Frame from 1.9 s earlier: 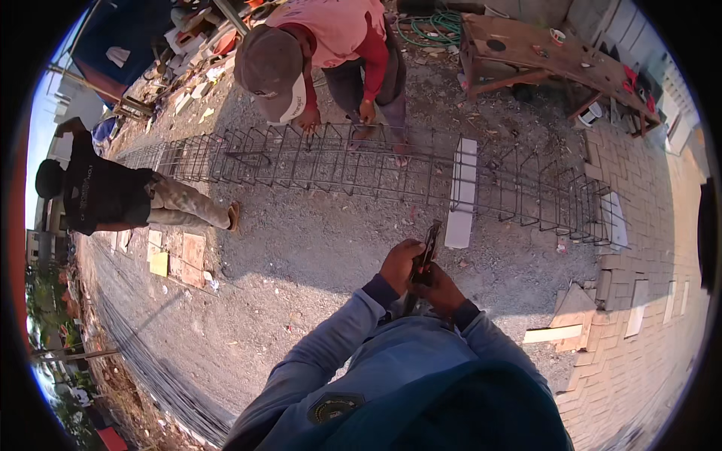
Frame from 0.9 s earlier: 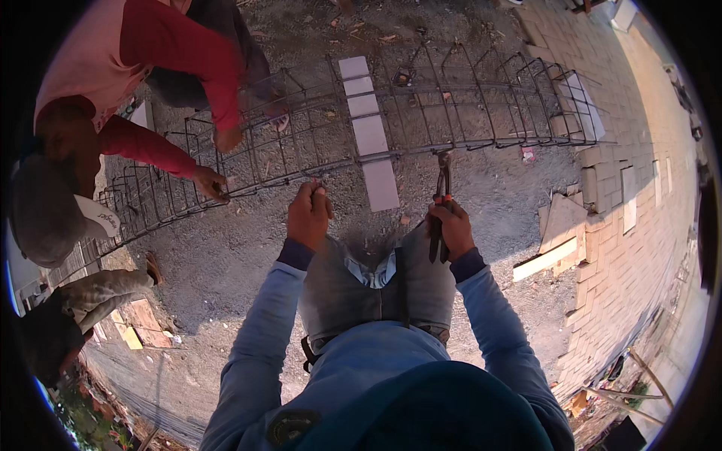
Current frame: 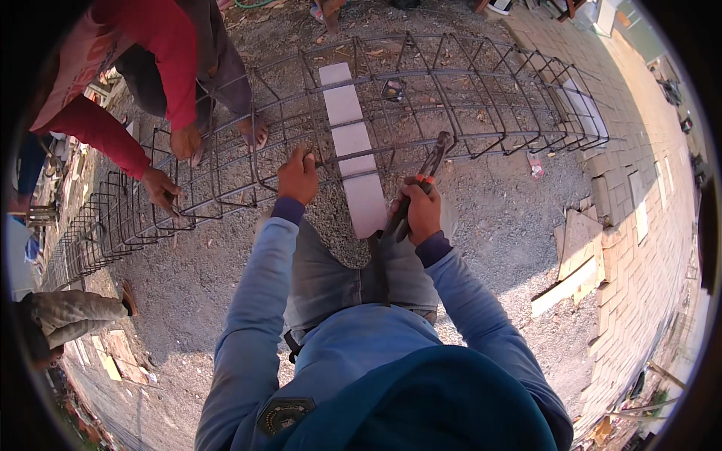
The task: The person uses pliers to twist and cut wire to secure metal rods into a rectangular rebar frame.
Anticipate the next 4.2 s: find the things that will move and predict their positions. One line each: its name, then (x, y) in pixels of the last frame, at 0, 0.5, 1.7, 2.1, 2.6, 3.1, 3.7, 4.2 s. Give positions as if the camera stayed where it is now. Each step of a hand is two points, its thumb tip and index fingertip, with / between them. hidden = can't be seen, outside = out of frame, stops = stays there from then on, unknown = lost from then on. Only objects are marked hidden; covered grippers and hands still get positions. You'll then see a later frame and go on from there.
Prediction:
pliers with orange and black handles: (424, 180) (441, 144) (401, 117) stops
thin piece of tie wire: hidden hidden (359, 161) (369, 203) (357, 228) (401, 174) (406, 148) (391, 155)
left hand: (310, 156)/(305, 147) (307, 159)/(309, 157) (352, 162)/(363, 164) (354, 184)/(364, 182) (332, 177)/(348, 183) (393, 161)/(405, 164) (413, 161)/(402, 153) (389, 161)/(396, 165)
right hand: (405, 183)/(402, 187) (427, 157)/(434, 154) (351, 201)/(349, 180) (378, 218)/(374, 207) (381, 250)/(372, 238) (424, 187)/(418, 174) (422, 138)/(423, 136) (393, 139)/(397, 140)

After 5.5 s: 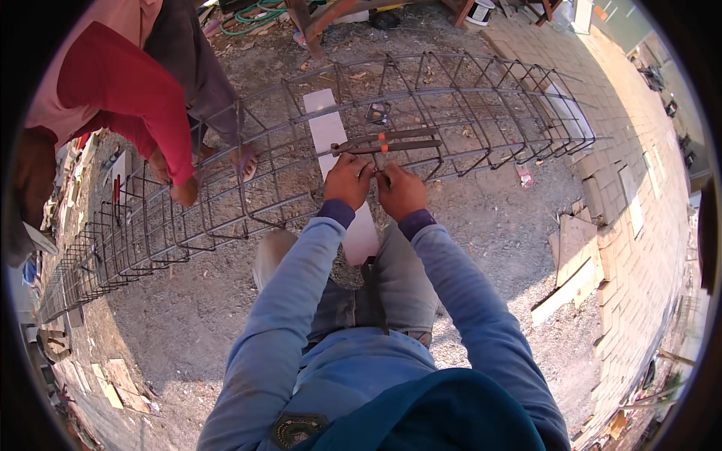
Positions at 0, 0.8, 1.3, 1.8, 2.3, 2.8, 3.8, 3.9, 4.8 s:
pliers with orange and black handles: (384, 142) (384, 142) (384, 142) (385, 142) (404, 237) (407, 222) (383, 161) (387, 141) (422, 172)
thin piece of tie wire: (373, 168) (377, 189) (391, 174) (395, 195) (385, 206) (385, 195) (356, 188) (368, 188) (372, 190)
left hand: (372, 165)/(365, 161) (380, 166)/(375, 179) (394, 152)/(381, 178) (389, 167)/(370, 179) (390, 213)/(404, 221) (408, 190)/(415, 208) (391, 174)/(425, 193) (402, 182)/(433, 202) (390, 205)/(417, 221)
right hand: (379, 176)/(387, 178) (383, 199)/(385, 201) (402, 173)/(408, 180) (396, 153)/(393, 132) (407, 258)/(412, 261) (412, 227)/(428, 223) (415, 144)/(400, 131) (419, 115)/(398, 108) (465, 187)/(480, 188)

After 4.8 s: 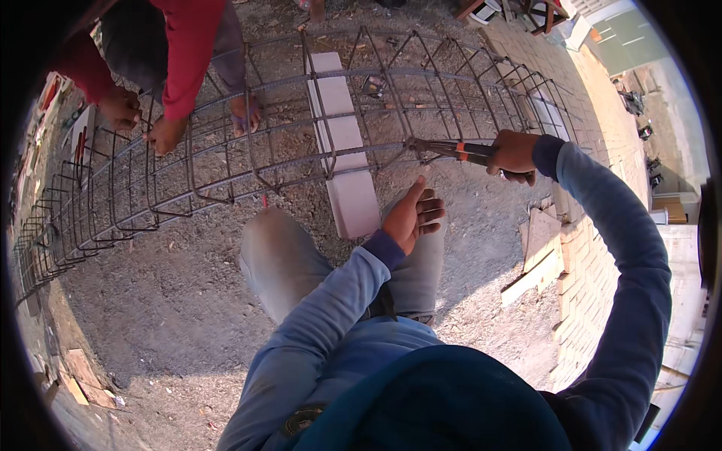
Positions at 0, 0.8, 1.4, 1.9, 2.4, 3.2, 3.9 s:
pliers with orange and black handles: (460, 151) (450, 132) (447, 185) (424, 195) (457, 159) (433, 193) (427, 201)
left hand: (418, 178)/(435, 197) (435, 122)/(465, 130) (453, 163)/(453, 175) (438, 180)/(431, 192) (434, 132)/(441, 142) (434, 151)/(436, 167) (422, 159)/(430, 168)
right hand: (495, 172)/(505, 175) (482, 135)/(477, 121) (464, 221)/(471, 210) (424, 230)/(433, 220) (488, 187)/(493, 167) (436, 229)/(449, 221) (422, 224)/(418, 233)

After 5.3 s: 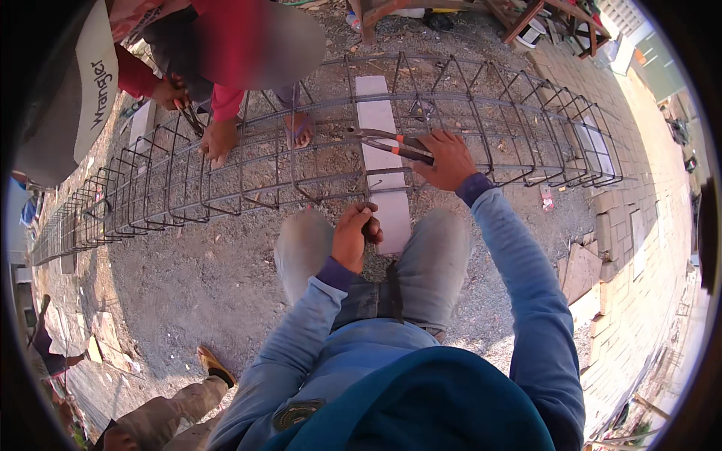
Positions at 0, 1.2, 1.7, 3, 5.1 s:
thin piece of tie wire: (371, 194) (384, 171) (370, 182) (369, 176) (360, 187)
left hand: (365, 209)/(374, 208) (394, 186)/(382, 176) (373, 197)/(369, 195) (370, 157)/(370, 170) (351, 183)/(347, 180)
right hand: (420, 163)/(424, 139) (399, 161)/(400, 159) (378, 166)/(382, 164) (370, 186)/(379, 178) (409, 142)/(405, 127)

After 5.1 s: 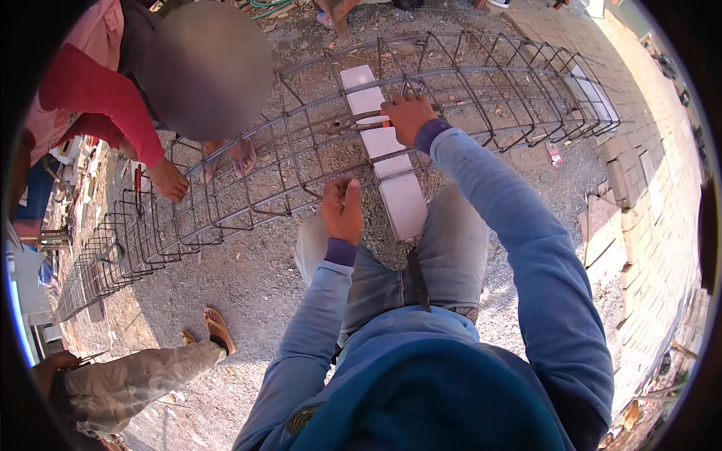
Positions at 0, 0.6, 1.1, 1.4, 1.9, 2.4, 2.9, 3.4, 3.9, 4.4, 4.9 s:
pliers with orange and black handles: (386, 118) (403, 221) (403, 205) (390, 205) (400, 188) (363, 126) (397, 185) (371, 151) (384, 146) (393, 207) (392, 213)
thin piece of tie wire: (359, 178) (371, 191) (372, 177) (370, 171) (364, 174) (352, 180) (356, 180) (337, 182) (349, 180) (367, 175) hidden
left hand: (349, 175)/(345, 174) (398, 191)/(406, 201) (393, 172)/(400, 183) (378, 166)/(393, 177) (385, 156)/(394, 167) (383, 129)/(407, 139) (396, 165)/(415, 179) (379, 129)/(400, 136) (371, 129)/(392, 130) (404, 172)/(406, 184) (400, 178)/(400, 192)
right hand: (397, 123)/(390, 110) (404, 220)/(406, 227) (404, 221)/(405, 212) (396, 227)/(395, 240) (420, 210)/(429, 201) (406, 92)/(376, 86) (441, 203)/(456, 216) (422, 144)/(395, 126) (425, 147)/(434, 125) (415, 250)/(432, 228) (404, 254)/(422, 235)

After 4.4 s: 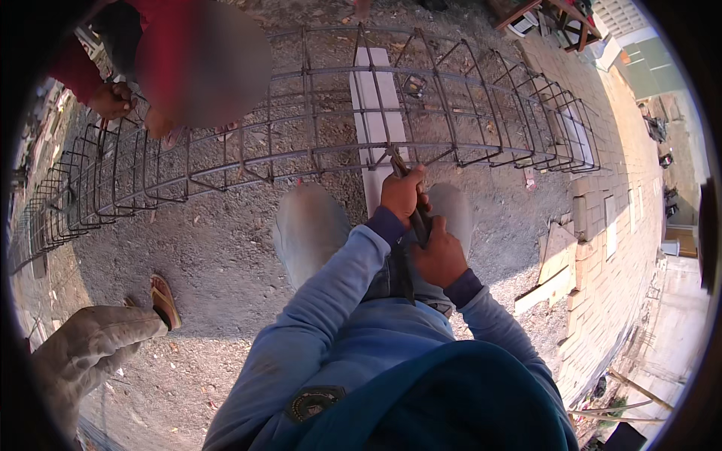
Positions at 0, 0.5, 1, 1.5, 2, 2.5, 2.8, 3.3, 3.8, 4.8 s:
pliers with orange and black handles: (412, 197) (409, 203) (405, 207) (409, 209) (400, 209) (426, 207) (476, 129) (479, 104) (480, 100) hidden
left hand: (421, 166)/(419, 177) (413, 170)/(410, 184) (402, 174)/(404, 183) (409, 173)/(421, 178) (417, 172)/(416, 186) (425, 217)/(402, 192) (394, 229)/(382, 213) (394, 250)/(381, 244) (228, 378)/(237, 377) (149, 436)/(162, 436)
right hand: (416, 244)/(435, 226) (402, 246)/(421, 230) (386, 248)/(392, 237) (404, 233)/(400, 240) (394, 239)/(398, 244) (419, 230)/(417, 215) (463, 156)/(477, 132) (459, 140)/(483, 118) (471, 349)/(468, 327) (70, 273)/(80, 264)

